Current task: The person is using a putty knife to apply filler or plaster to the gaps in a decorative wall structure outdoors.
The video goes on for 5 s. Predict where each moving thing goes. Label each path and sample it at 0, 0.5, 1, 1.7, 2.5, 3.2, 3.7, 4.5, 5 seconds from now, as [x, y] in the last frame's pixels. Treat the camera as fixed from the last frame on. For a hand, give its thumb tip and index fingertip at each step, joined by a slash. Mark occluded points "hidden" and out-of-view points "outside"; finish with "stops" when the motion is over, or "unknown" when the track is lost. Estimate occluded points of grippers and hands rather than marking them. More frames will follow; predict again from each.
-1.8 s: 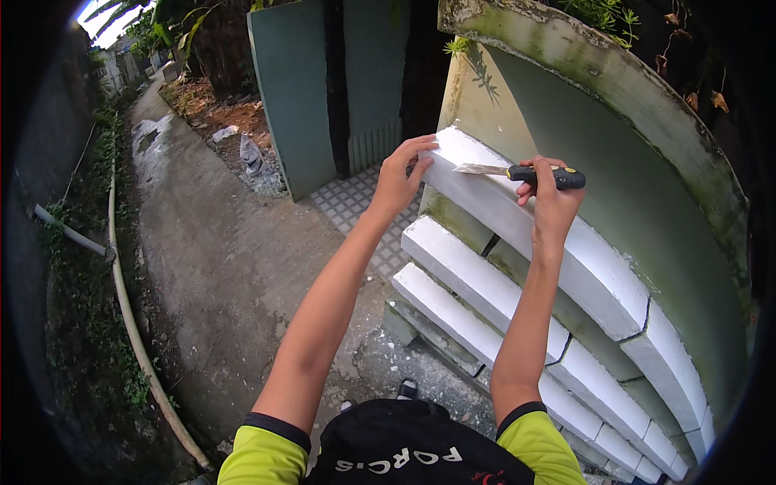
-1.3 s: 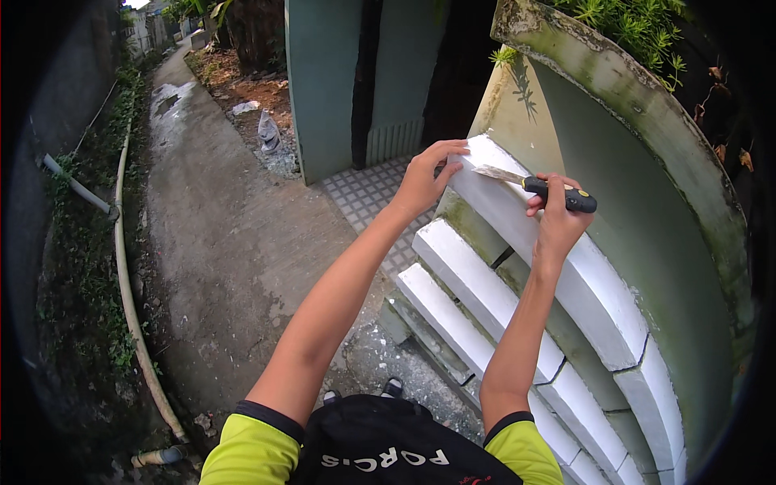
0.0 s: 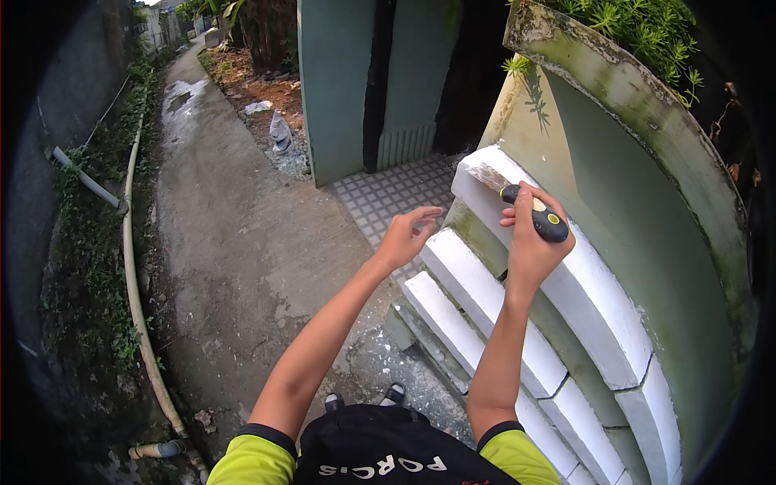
putty knife with black and yellow handle: [514, 195] [495, 170] [480, 182] [553, 255] [603, 438] [604, 343] [535, 99] [508, 84] [518, 84]
left hand: [431, 223]/[438, 208] [439, 201]/[446, 175] [429, 205]/[440, 181] [461, 194]/[501, 174] [569, 324]/[606, 321] [493, 208]/[505, 181] [496, 212]/[507, 185] [501, 215]/[514, 192] [501, 215]/[513, 191]
right hand: [519, 188]/[518, 184] [483, 168]/[495, 165] [474, 173]/[479, 178] [545, 251]/[555, 250] [602, 460]/[601, 457] [624, 347]/[633, 320] [512, 91]/[528, 74] [495, 75]/[500, 74] [493, 79]/[500, 75]

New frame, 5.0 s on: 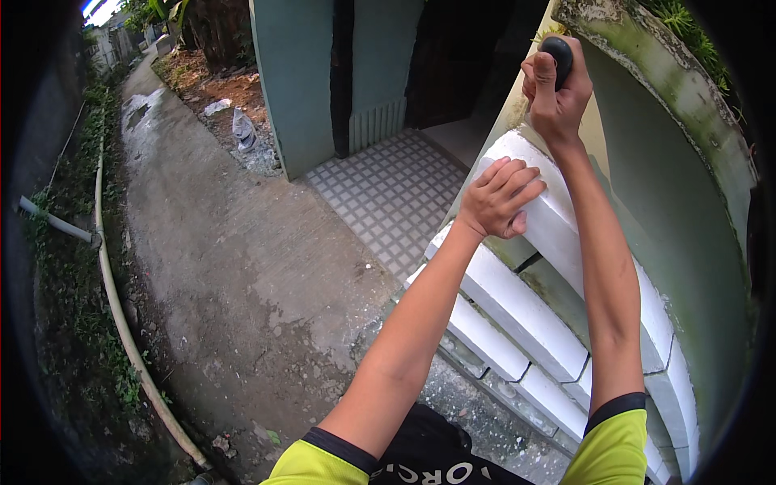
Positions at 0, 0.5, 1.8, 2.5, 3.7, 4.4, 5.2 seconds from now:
putty knife with black and yellow handle: [554, 63] [533, 62] [546, 68] [522, 70] [551, 460] [610, 424] [623, 387]
left hand: [528, 212]/[537, 183] [528, 212]/[539, 183] [527, 214]/[538, 185] [529, 210]/[539, 183] [533, 163]/[529, 149] [377, 287]/[379, 290] [323, 376]/[324, 372]
right hand: [527, 55]/[527, 50] [513, 53]/[515, 53] [518, 56]/[528, 52] [496, 61]/[508, 55] [550, 450]/[554, 449] [626, 452]/[629, 435] [633, 415]/[640, 403]

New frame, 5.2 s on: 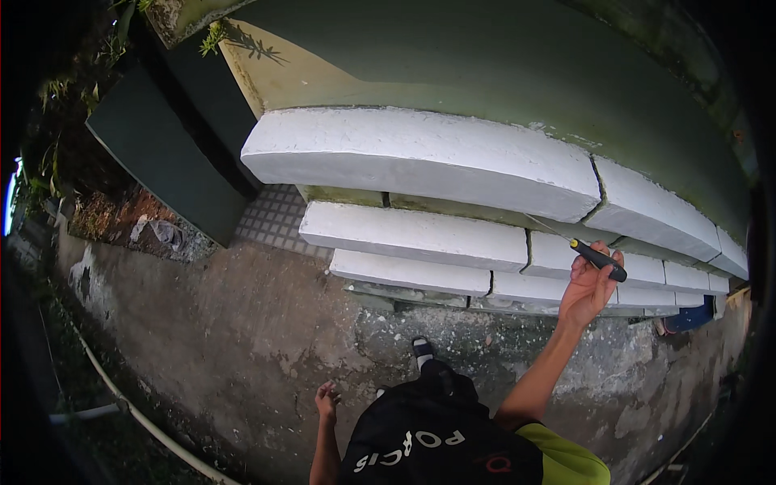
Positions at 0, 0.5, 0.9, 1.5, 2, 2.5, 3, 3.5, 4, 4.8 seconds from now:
putty knife with black and yellow handle: [578, 246] [522, 237] [567, 246] [607, 218] [613, 212] [548, 187] [479, 178] [418, 175] [360, 193] [326, 174]
left hand: [329, 386]/[329, 383] [356, 369]/[358, 359] [338, 352]/[337, 340] [282, 250]/[281, 229] [306, 168]/[301, 136] [305, 169]/[300, 139] [307, 168]/[305, 139] [304, 221]/[284, 198] [330, 385]/[319, 376] [338, 404]/[330, 395]
right hand: [611, 270]/[613, 251] [566, 257]/[572, 237] [595, 291]/[615, 266] [614, 232]/[640, 235] [619, 222]/[641, 232] [541, 213]/[579, 218] [482, 202]/[523, 199] [406, 190]/[456, 177] [355, 214]/[403, 189] [318, 196]/[343, 182]

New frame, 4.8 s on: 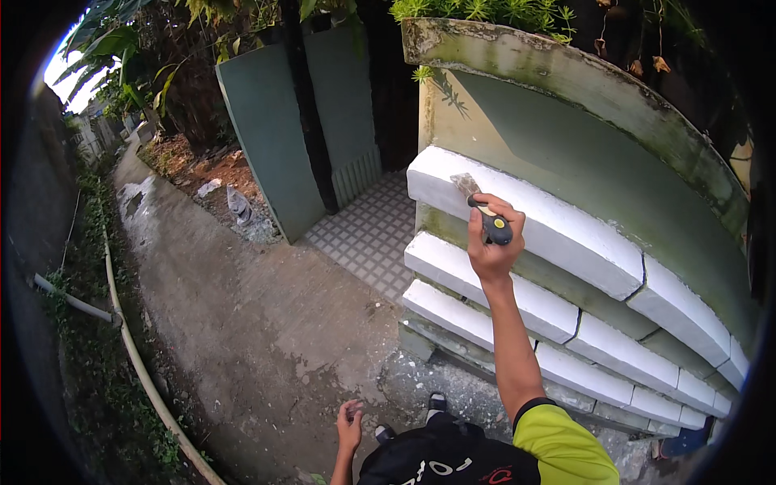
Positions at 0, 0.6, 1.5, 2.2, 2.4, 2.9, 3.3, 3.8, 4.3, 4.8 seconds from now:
putty knife with black and yellow handle: [479, 205] [479, 443] [620, 393] [635, 457] [652, 459] hidden hidden hidden hidden hidden
left hand: [358, 413]/[354, 402] [423, 424]/[428, 421] [522, 441]/[524, 435] [567, 483]/[570, 481] [596, 477]/[599, 477] [678, 416]/[685, 407] [683, 395]/[686, 385] [691, 395]/[687, 388] [689, 441]/[691, 435] unknown
right hand: [468, 217]/[489, 214] [484, 432]/[490, 434] [618, 407]/[624, 397] [629, 465]/[633, 462] [647, 466]/[650, 464] unknown

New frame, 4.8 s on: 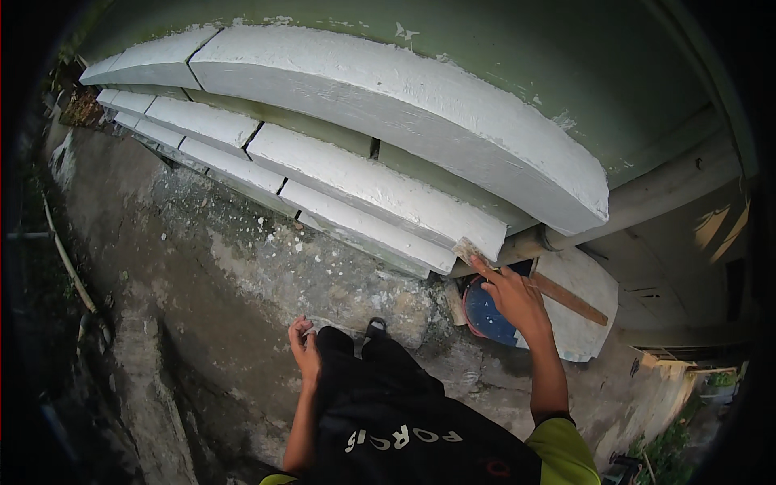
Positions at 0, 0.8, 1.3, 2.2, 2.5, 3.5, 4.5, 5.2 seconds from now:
putty knife with black and yellow handle: [480, 267] [486, 256] [462, 242] [455, 241] [450, 238] [440, 229] [449, 239] [445, 235]
left hand: [312, 334]/[306, 322] [383, 393]/[378, 386] [382, 356]/[375, 347] [397, 308]/[391, 300] [400, 306]/[394, 297] [401, 315]/[395, 306] [390, 325]/[385, 317] [398, 321]/[393, 313]
right hand: [486, 288]/[474, 257] [487, 270]/[473, 245] [475, 261]/[456, 238] [463, 258]/[444, 232] [457, 255]/[438, 230] [451, 250]/[430, 226] [452, 254]/[433, 232] [455, 255]/[436, 227]

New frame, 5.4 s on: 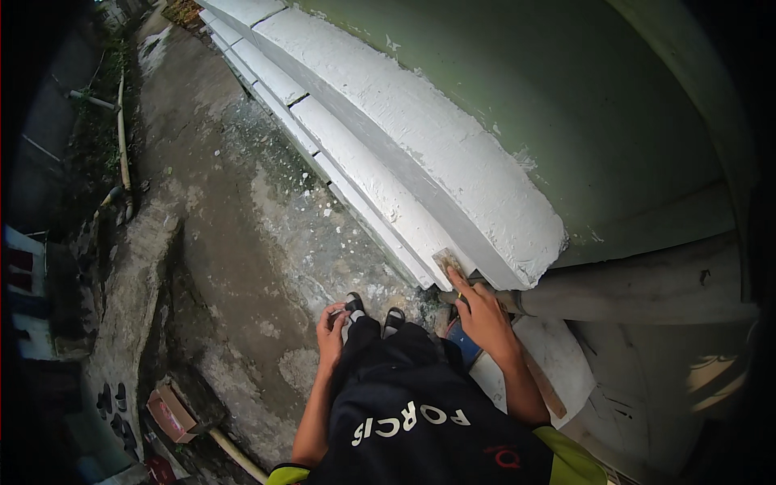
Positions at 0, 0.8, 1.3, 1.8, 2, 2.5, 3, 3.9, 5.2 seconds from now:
putty knife with black and yellow handle: [456, 274] [453, 269] [422, 248] [420, 251] [406, 227] [403, 223] [410, 223] [438, 254] [395, 212]
left hand: [342, 315]/[342, 306] [380, 182]/[350, 184] [382, 188]/[354, 183] [384, 189]/[357, 184] [384, 188]/[356, 184] [385, 189]/[356, 185] [383, 189]/[356, 185] [383, 190]/[354, 186] [356, 278]/[336, 258]
right hand: [454, 306]/[450, 269] [447, 296]/[449, 263] [418, 273]/[415, 243] [418, 273]/[409, 243] [404, 253]/[397, 223] [402, 247]/[396, 216] [408, 248]/[403, 217] [433, 277]/[432, 243] [412, 240]/[389, 209]

